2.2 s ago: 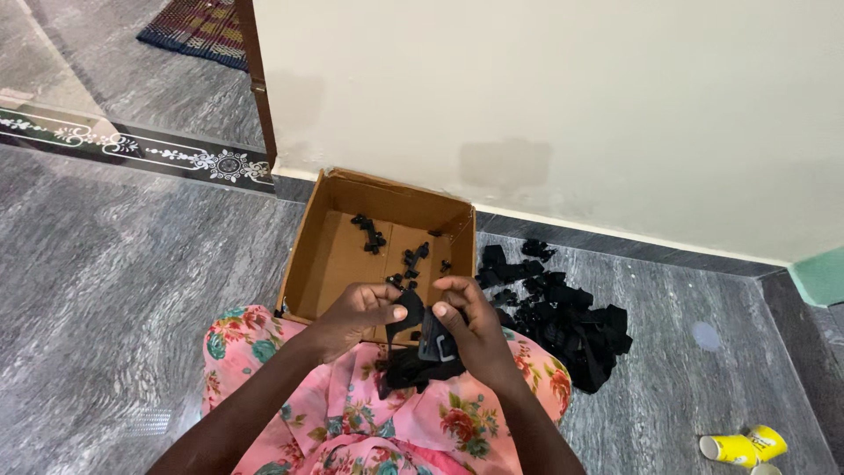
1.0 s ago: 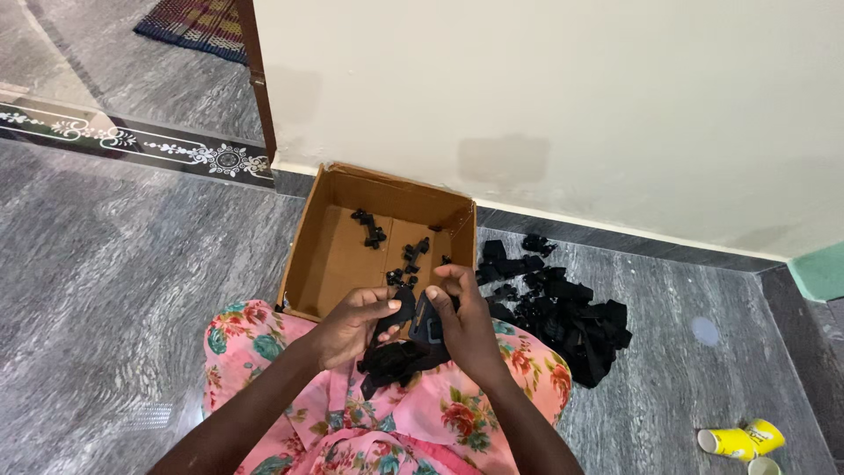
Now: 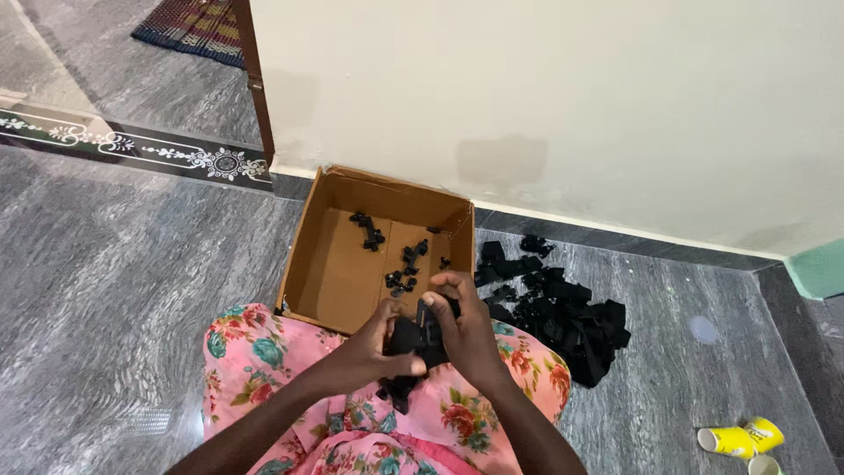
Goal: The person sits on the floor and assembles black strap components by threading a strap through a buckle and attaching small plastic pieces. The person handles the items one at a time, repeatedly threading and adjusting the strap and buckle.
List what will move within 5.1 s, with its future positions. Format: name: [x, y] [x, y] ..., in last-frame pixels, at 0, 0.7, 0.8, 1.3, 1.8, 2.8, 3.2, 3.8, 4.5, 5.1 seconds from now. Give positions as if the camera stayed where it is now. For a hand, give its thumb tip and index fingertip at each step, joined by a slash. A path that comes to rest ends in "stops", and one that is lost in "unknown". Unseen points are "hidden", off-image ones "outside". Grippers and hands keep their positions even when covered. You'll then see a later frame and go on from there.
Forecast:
black strap with plastic buckle plate: [417, 343] [409, 364] [411, 362] [414, 367] [408, 378] [399, 394] [406, 391] [408, 386] [408, 383] [411, 377]
left hand: [420, 358]/[412, 318] [418, 359]/[415, 352] [416, 355]/[415, 335] [414, 368]/[406, 366] [403, 373]/[401, 363] [397, 390]/[382, 384] [395, 391]/[387, 385] [397, 379]/[393, 374] [400, 379]/[392, 371] [403, 359]/[401, 349]
right hand: [429, 296]/[440, 278] [423, 319]/[426, 312] [426, 314]/[432, 305] [426, 332]/[431, 319] [426, 341]/[424, 344] [405, 368]/[410, 365] [414, 367]/[415, 369] [415, 361]/[414, 357] [428, 370]/[422, 366] [440, 364]/[433, 353]

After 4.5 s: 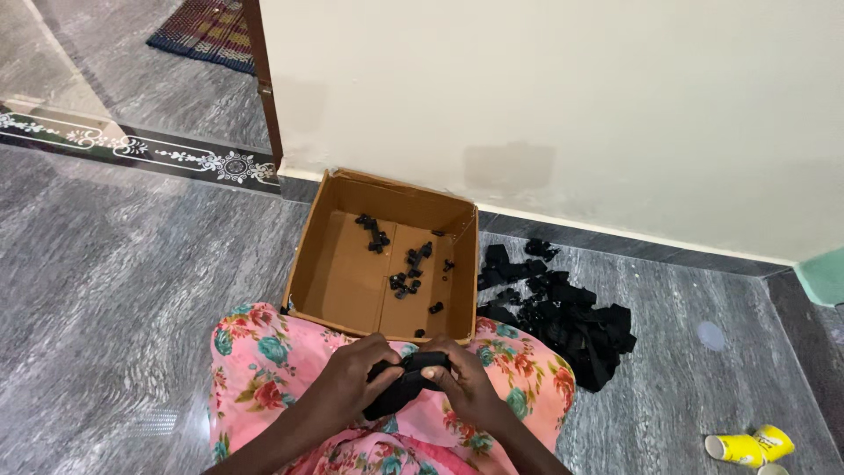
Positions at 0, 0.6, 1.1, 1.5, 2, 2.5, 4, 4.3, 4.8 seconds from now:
black strap with plastic buckle plate: [407, 380] [411, 374] [418, 364] [416, 367] [417, 368] [421, 364] [414, 376] [415, 386] [413, 371]
left hand: [399, 376]/[392, 368] [403, 356]/[400, 347] [393, 344]/[401, 351] [398, 351]/[404, 360] [399, 363]/[392, 358] [396, 347]/[393, 342] [398, 365]/[405, 361] [406, 384]/[405, 378] [403, 370]/[404, 353]
right hand: [428, 368]/[422, 363] [439, 361]/[432, 351] [446, 348]/[442, 336] [441, 350]/[437, 341] [437, 354]/[435, 343] [439, 350]/[435, 341] [435, 376]/[438, 362] [440, 383]/[442, 371] [441, 370]/[441, 360]

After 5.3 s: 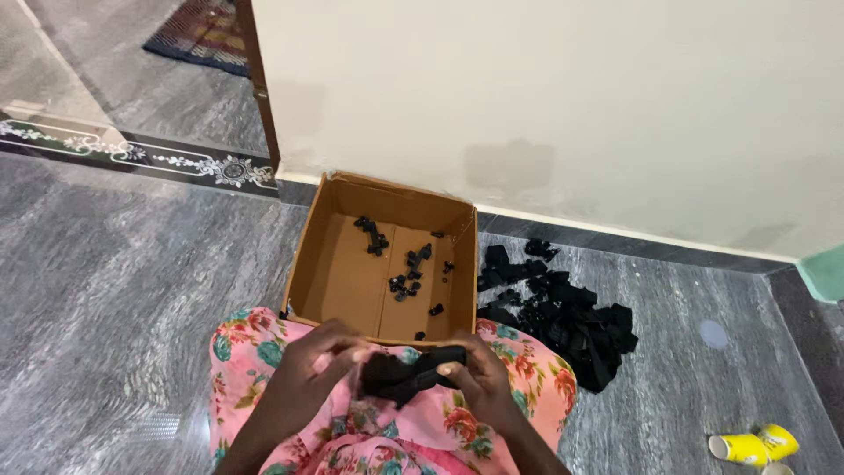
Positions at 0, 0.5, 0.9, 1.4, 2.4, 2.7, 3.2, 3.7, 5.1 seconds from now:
black strap with plastic buckle plate: [409, 373] [408, 328] [402, 310] [405, 340] [414, 346] [414, 349] [413, 345] [416, 353] [415, 356]
left hand: [355, 355]/[358, 353] [407, 289]/[415, 282] [391, 300]/[394, 283] [405, 293]/[398, 299] [407, 314]/[411, 306] [411, 321]/[414, 310] [412, 319]/[413, 305] [409, 329]/[410, 314] [409, 329]/[407, 318]
right hand: [445, 365]/[442, 347] [426, 325]/[447, 318] [422, 319]/[426, 304] [431, 316]/[426, 311] [442, 336]/[440, 325] [440, 341]/[436, 335] [433, 337]/[435, 329] [442, 337]/[433, 337] [438, 340]/[435, 346]

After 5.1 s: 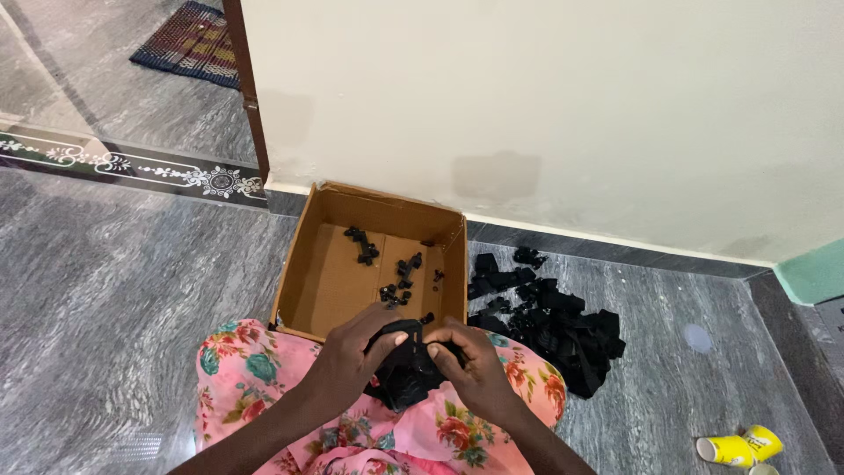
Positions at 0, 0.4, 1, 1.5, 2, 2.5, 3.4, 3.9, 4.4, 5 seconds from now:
black strap with plastic buckle plate: [407, 363] [411, 366] [412, 372] [410, 381] [399, 374] [397, 378] [394, 372] [388, 373] [385, 371] [384, 367]
left hand: [401, 335]/[400, 325] [406, 349]/[406, 334] [404, 351]/[408, 337] [401, 369]/[404, 352] [387, 345]/[394, 350] [393, 352]/[395, 359] [390, 340]/[395, 347] [386, 335]/[392, 344] [386, 335]/[388, 343] [387, 336]/[380, 346]
right hand: [430, 346]/[427, 352] [432, 348]/[428, 355] [436, 338]/[428, 345] [432, 344]/[424, 340] [429, 355]/[423, 340] [427, 358]/[423, 346] [424, 351]/[421, 337] [416, 357]/[417, 330] [415, 343]/[423, 325] [415, 343]/[424, 326]

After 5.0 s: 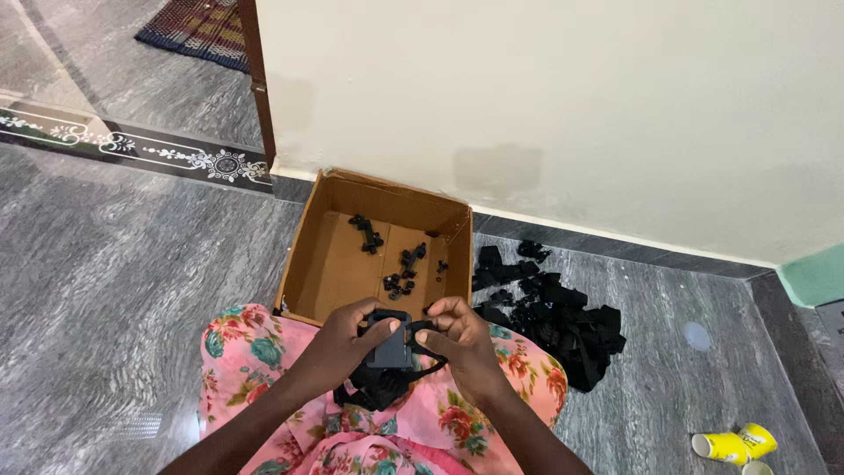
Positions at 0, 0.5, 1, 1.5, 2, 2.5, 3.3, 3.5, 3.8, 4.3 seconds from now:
black strap with plastic buckle plate: [390, 355] [390, 354] [392, 350] [396, 356] [394, 347] [391, 349] [409, 338] [409, 337] [408, 348] [411, 353]
left hand: [395, 324]/[387, 334] [398, 319]/[392, 318] [396, 312]/[398, 312] [402, 328]/[399, 322] [396, 308]/[400, 302] [394, 308]/[396, 307] [410, 314]/[415, 303] [411, 320]/[411, 312] [415, 332]/[412, 318] [416, 335]/[414, 322]
right hand: [423, 332]/[432, 315] [417, 339]/[425, 316] [426, 335]/[423, 324] [424, 338]/[422, 338] [422, 350]/[432, 324] [425, 357]/[418, 353] [432, 340]/[429, 334] stops

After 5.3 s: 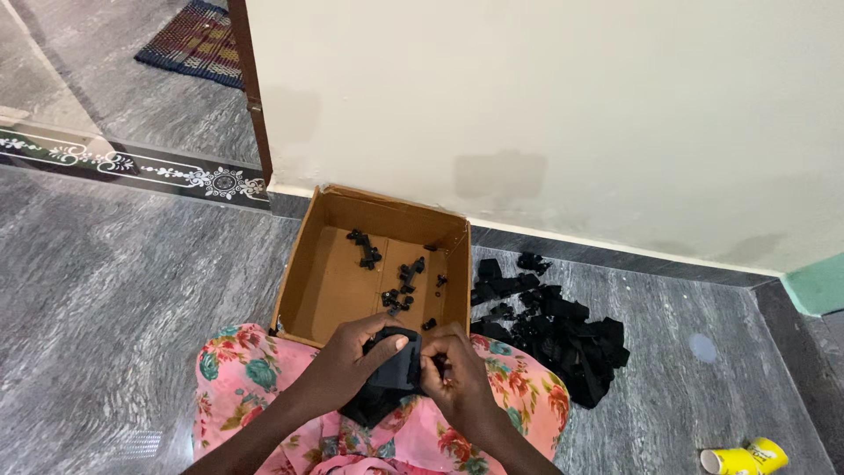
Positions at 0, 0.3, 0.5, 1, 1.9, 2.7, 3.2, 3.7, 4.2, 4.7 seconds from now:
black strap with plastic buckle plate: [393, 375] [394, 378] [393, 375] [392, 370] [396, 391] [394, 393] [391, 367] [386, 363] [384, 361] [391, 364]
left hand: [404, 340]/[407, 342] [406, 343]/[406, 348] [399, 340]/[401, 344] [404, 339]/[402, 336] [416, 349]/[423, 350] [414, 350]/[419, 354] [400, 326]/[407, 327] [391, 314]/[399, 315] [390, 318]/[392, 315] [396, 327]/[399, 329]
right hand: [421, 360]/[425, 353] [426, 357]/[427, 356] [427, 356]/[426, 354] [417, 363]/[422, 355] [434, 334]/[434, 349] [425, 338]/[426, 350] [424, 355]/[418, 358] [433, 354]/[434, 346] [412, 370]/[418, 365] [425, 350]/[420, 348]

